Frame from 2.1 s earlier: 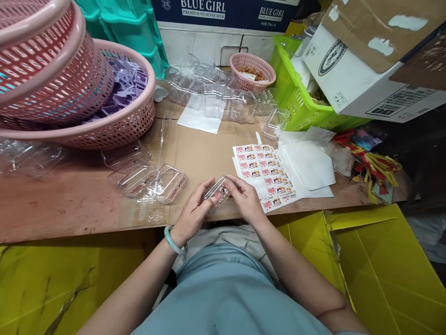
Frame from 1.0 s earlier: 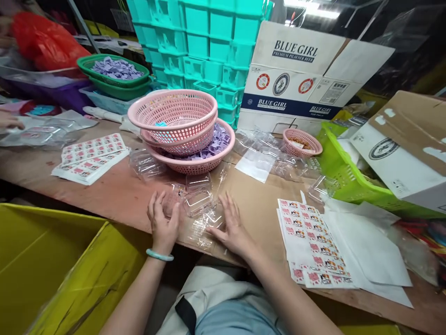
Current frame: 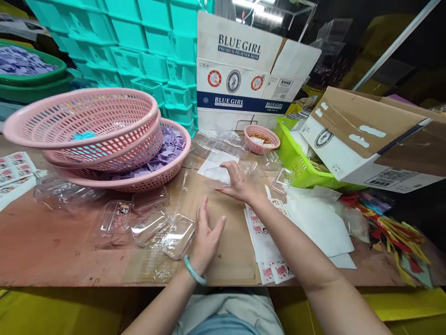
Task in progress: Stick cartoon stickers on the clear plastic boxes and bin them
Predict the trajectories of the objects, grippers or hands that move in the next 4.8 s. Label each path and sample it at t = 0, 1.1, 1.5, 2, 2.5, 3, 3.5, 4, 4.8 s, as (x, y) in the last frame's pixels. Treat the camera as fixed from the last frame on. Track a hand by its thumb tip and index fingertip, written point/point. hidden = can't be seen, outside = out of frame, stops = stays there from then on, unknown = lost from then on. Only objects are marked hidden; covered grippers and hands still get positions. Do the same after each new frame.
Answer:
clear plastic box: hidden (221, 232) (221, 232) (221, 232) (221, 232) (221, 232) (221, 232) (234, 257) (236, 261)
cartoon sticker sheet: (268, 237) (281, 238) (285, 245) (287, 244) (284, 243) (279, 238) stops
cartoon sticker: hidden hidden hidden hidden hidden (305, 224) (252, 255) (266, 244) (241, 263)
left hand: (223, 215)/(207, 196) (230, 260)/(228, 232) (262, 259)/(253, 245) (264, 259)/(264, 266) (265, 259)/(265, 261) (267, 257)/(263, 247) (251, 259)/(254, 258) (235, 261)/(234, 240) (231, 277)/(237, 241)
right hand: (218, 188)/(219, 165) (267, 259)/(265, 228) (267, 280)/(261, 265) (262, 260)/(258, 248) (265, 246)/(260, 245) (304, 232)/(299, 223) (262, 249)/(258, 240) (269, 240)/(267, 240) (244, 256)/(244, 257)

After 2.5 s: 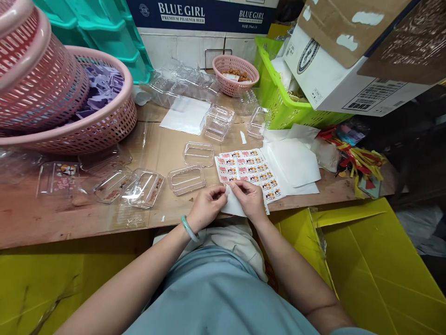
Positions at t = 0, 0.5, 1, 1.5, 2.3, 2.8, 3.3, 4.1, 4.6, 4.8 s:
clear plastic box: (187, 180) (187, 180) (187, 180) (199, 198) (201, 201) (198, 201) (198, 201) (194, 198) (200, 199) (202, 198)
cartoon sticker: hidden (267, 157) (213, 193) (222, 179) (199, 200) (196, 201) (195, 200) (194, 199) (201, 200) (205, 199)
left hand: (229, 196)/(230, 197) (227, 193)/(226, 186) (209, 196)/(215, 195) (195, 200)/(196, 183) (191, 213)/(197, 184) (191, 214)/(197, 184) (191, 214)/(198, 184) (191, 200)/(197, 185) (190, 201)/(196, 188) (190, 202)/(195, 189)
right hand: (230, 185)/(227, 186) (265, 165)/(262, 158) (221, 186)/(221, 181) (222, 174)/(225, 177) (198, 193)/(203, 196) (194, 193)/(198, 195) (193, 193)/(197, 196) (193, 193)/(193, 197) (216, 191)/(229, 175) (193, 201)/(208, 182)

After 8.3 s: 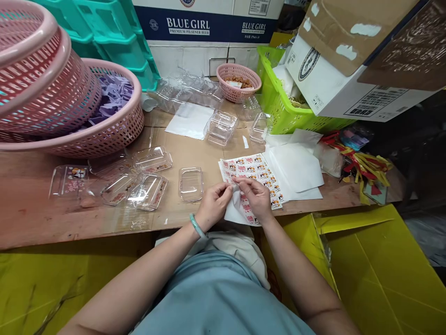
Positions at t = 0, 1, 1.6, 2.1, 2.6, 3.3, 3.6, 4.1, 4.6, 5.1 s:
clear plastic box: (191, 183) (191, 183) (188, 186) (194, 199) (191, 204) (193, 203) (194, 203) (191, 201) (199, 204) (146, 174)
cartoon sticker: (236, 184) (219, 182) (235, 171) (200, 195) (194, 202) (195, 202) (194, 202) (194, 203) (199, 207) hidden
left hand: (235, 187)/(239, 193) (221, 182)/(225, 188) (202, 194)/(194, 175) (191, 211)/(197, 186) (188, 219)/(199, 188) (189, 218)/(200, 188) (188, 218)/(200, 188) (196, 202)/(202, 187) (193, 205)/(198, 190) (139, 187)/(146, 166)
right hand: (239, 185)/(235, 180) (224, 196)/(221, 182) (242, 166)/(245, 167) (203, 188)/(208, 190) (195, 195)/(202, 197) (195, 194)/(202, 196) (194, 194)/(200, 197) (202, 197)/(199, 197) (206, 196)/(208, 187) (146, 187)/(140, 151)

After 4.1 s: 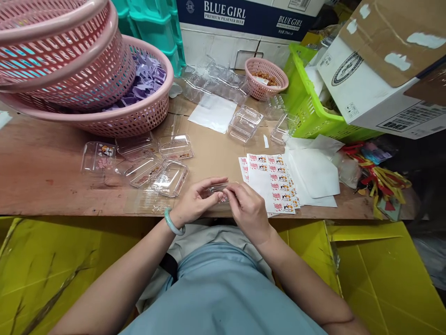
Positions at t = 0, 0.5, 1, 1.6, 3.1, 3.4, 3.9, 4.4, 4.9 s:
clear plastic box: (217, 193) (222, 196) (177, 160) (150, 149) stops
clear plastic box: (244, 128) (244, 128) (244, 128) (245, 125) (229, 145) (224, 159) (221, 166) stops
clear plastic box: hidden hidden hidden (248, 119) (242, 137) (246, 137) (227, 139) stops
clear plastic box: hidden hidden hidden (249, 115) (239, 116) stops
left hand: (225, 195)/(228, 180) (222, 197)/(225, 183) (174, 173)/(186, 153) (217, 167)/(217, 147) (235, 136)/(219, 126) (226, 159)/(223, 149) (242, 179)/(239, 168) (254, 187)/(254, 185) (254, 183)/(258, 187)
right hand: (231, 190)/(227, 190) (233, 190)/(231, 181) (180, 173)/(177, 138) (245, 140)/(250, 125) (233, 159)/(241, 128) (240, 152)/(245, 123) (259, 212)/(257, 194) (253, 196)/(251, 182) (251, 185)/(244, 174)

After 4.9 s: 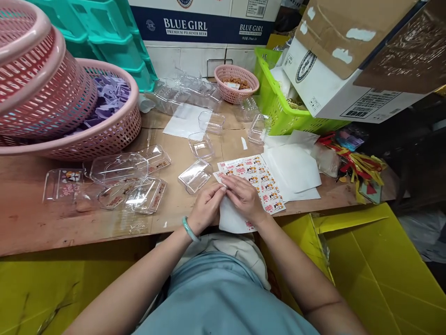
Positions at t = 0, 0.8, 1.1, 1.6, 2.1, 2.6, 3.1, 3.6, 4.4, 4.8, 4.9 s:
clear plastic box: (195, 176) (195, 176) (195, 176) (195, 176) (195, 176) (195, 176) (195, 176) (198, 189) (169, 181) stops
cartoon sticker sheet: (248, 191) (253, 191) (253, 190) (254, 190) (256, 188) (253, 183) (244, 183) stops
cartoon sticker: hidden hidden hidden hidden (248, 169) (234, 174) (243, 170) (213, 179) (200, 190) (202, 186) (200, 183)
left hand: (228, 188)/(234, 192) (237, 185)/(244, 182) (238, 185)/(246, 182) (239, 183)/(248, 181) (238, 180)/(247, 174) (235, 179)/(242, 179) (210, 192)/(208, 179) (199, 197)/(201, 175) (195, 194)/(198, 188) (191, 191)/(196, 194) (189, 183)/(192, 175)
right hand: (227, 190)/(218, 180) (241, 179)/(236, 174) (237, 185)/(234, 175) (240, 180)/(238, 171) (253, 165)/(250, 163) (237, 188)/(232, 176) (244, 167)/(245, 170) (217, 177)/(221, 175) (205, 187)/(209, 187) (204, 189)/(208, 171) (210, 176)/(211, 173)

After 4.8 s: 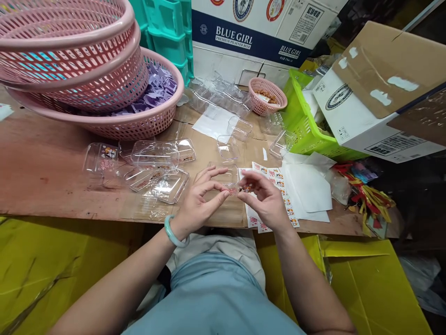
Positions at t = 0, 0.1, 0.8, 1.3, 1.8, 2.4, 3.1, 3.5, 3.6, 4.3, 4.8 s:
clear plastic box: (222, 179) (222, 179) (225, 193) (222, 205) (220, 205) (219, 204) (218, 199) (223, 200) (227, 200) (222, 197) (183, 136)
cartoon sticker: (238, 189) (235, 186) (236, 191) (229, 202) (227, 202) (226, 202) (224, 200) (227, 203) (230, 202) (227, 200) hidden
left hand: (228, 192)/(229, 195) (225, 183)/(227, 177) (222, 202)/(221, 181) (225, 213)/(230, 190) (225, 213)/(230, 188) (225, 213)/(231, 188) (227, 199)/(228, 190) (227, 199)/(228, 191) (228, 199)/(228, 192) (216, 200)/(220, 187) (195, 147)/(200, 140)
right hand: (242, 192)/(244, 176) (247, 181)/(245, 178) (242, 185)/(241, 187) (233, 196)/(235, 199) (230, 196)/(233, 198) (230, 194)/(232, 197) (230, 195)/(228, 199) (234, 198)/(229, 197) (242, 195)/(242, 188) (233, 189)/(230, 175) (224, 166)/(221, 156)

